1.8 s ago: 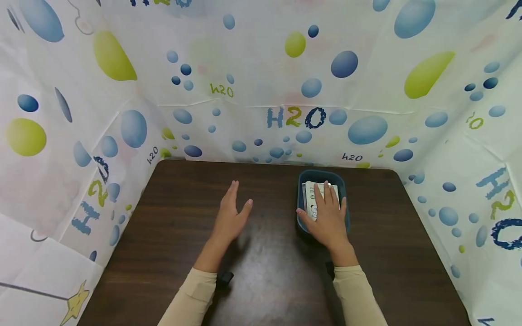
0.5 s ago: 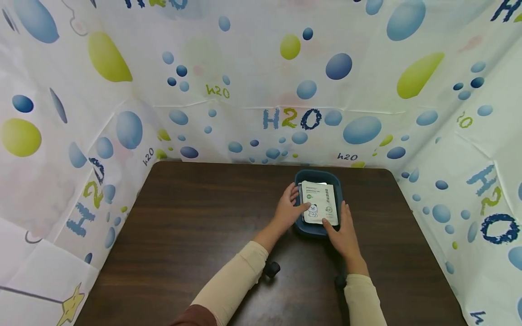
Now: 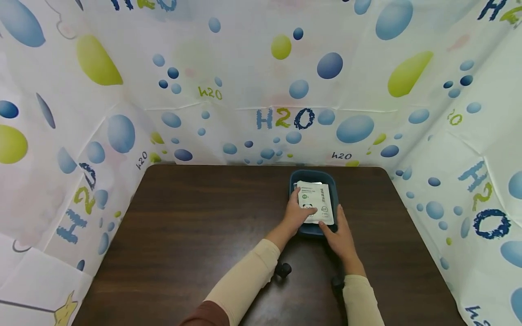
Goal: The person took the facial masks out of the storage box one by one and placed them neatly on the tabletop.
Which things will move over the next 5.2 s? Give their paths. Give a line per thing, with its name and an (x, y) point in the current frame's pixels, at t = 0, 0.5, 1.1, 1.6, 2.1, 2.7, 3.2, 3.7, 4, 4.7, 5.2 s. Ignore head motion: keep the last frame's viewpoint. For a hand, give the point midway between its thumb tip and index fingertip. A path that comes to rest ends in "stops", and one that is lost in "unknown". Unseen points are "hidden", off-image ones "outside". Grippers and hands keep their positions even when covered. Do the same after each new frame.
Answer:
white facial mask packet with panda print: (315, 203) (316, 201) (317, 200) (312, 192) (281, 176) (249, 189) (233, 200) stops
left hand: (301, 197) (303, 198) (307, 200) (298, 193) (266, 178) (235, 189) (220, 202) (223, 203) (222, 203) (223, 191) (242, 179)

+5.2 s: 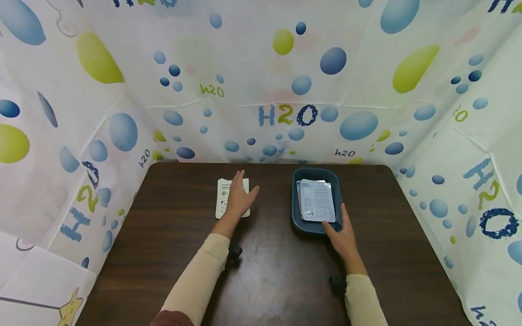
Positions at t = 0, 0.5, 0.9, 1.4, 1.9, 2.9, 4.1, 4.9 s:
light blue facial mask packet with text: (317, 201) (317, 201) (317, 201) (315, 204) (316, 204) (321, 204) (305, 187) (318, 206)
left hand: (244, 177) (279, 174) (300, 181) (308, 191) (311, 193) (312, 198) (289, 180) (282, 176)

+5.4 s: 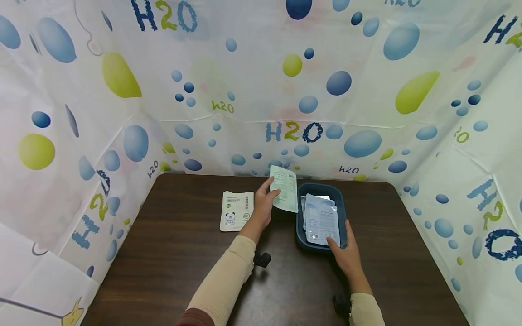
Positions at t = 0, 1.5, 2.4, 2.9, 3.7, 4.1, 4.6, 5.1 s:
pale green facial mask packet: (284, 189) (272, 210) stops
left hand: (271, 183) (263, 211) (272, 195) (296, 192) (312, 204) (317, 207) (323, 212) (314, 205)

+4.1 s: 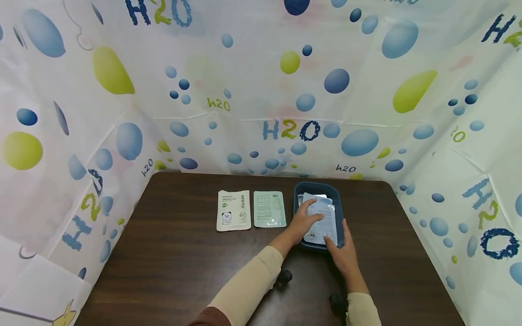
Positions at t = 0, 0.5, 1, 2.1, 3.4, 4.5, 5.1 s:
light blue facial mask packet with text: (320, 219) (319, 220) (320, 218) (322, 216) (268, 182) (201, 202) (198, 210)
left hand: (314, 207) (320, 211) (311, 204) (316, 210) (252, 171) (185, 190) (187, 208)

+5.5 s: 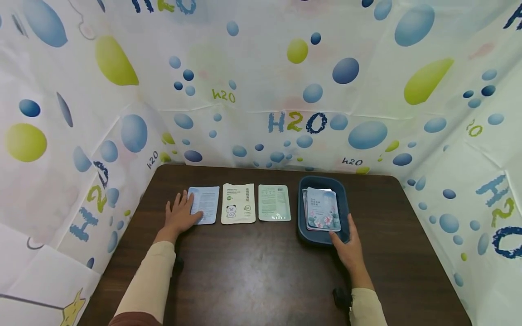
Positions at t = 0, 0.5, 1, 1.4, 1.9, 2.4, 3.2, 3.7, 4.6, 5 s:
blue floral facial mask packet: (323, 209) (323, 209) (323, 209) (323, 209) (323, 209) (323, 209) (325, 211) (329, 214) (301, 193) (271, 187)

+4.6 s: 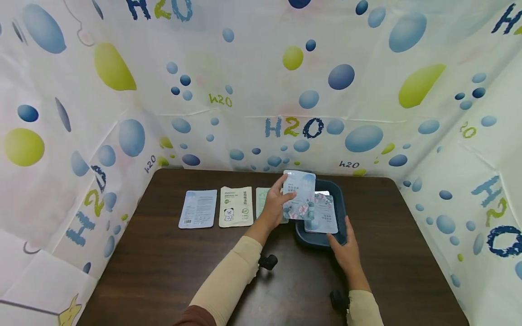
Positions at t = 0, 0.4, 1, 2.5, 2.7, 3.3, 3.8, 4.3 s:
blue floral facial mask packet: (299, 195) (268, 189) (212, 221) (193, 250) stops
left hand: (285, 183) (252, 176) (195, 207) (181, 244) (181, 243) (174, 220) (214, 192) (275, 182)

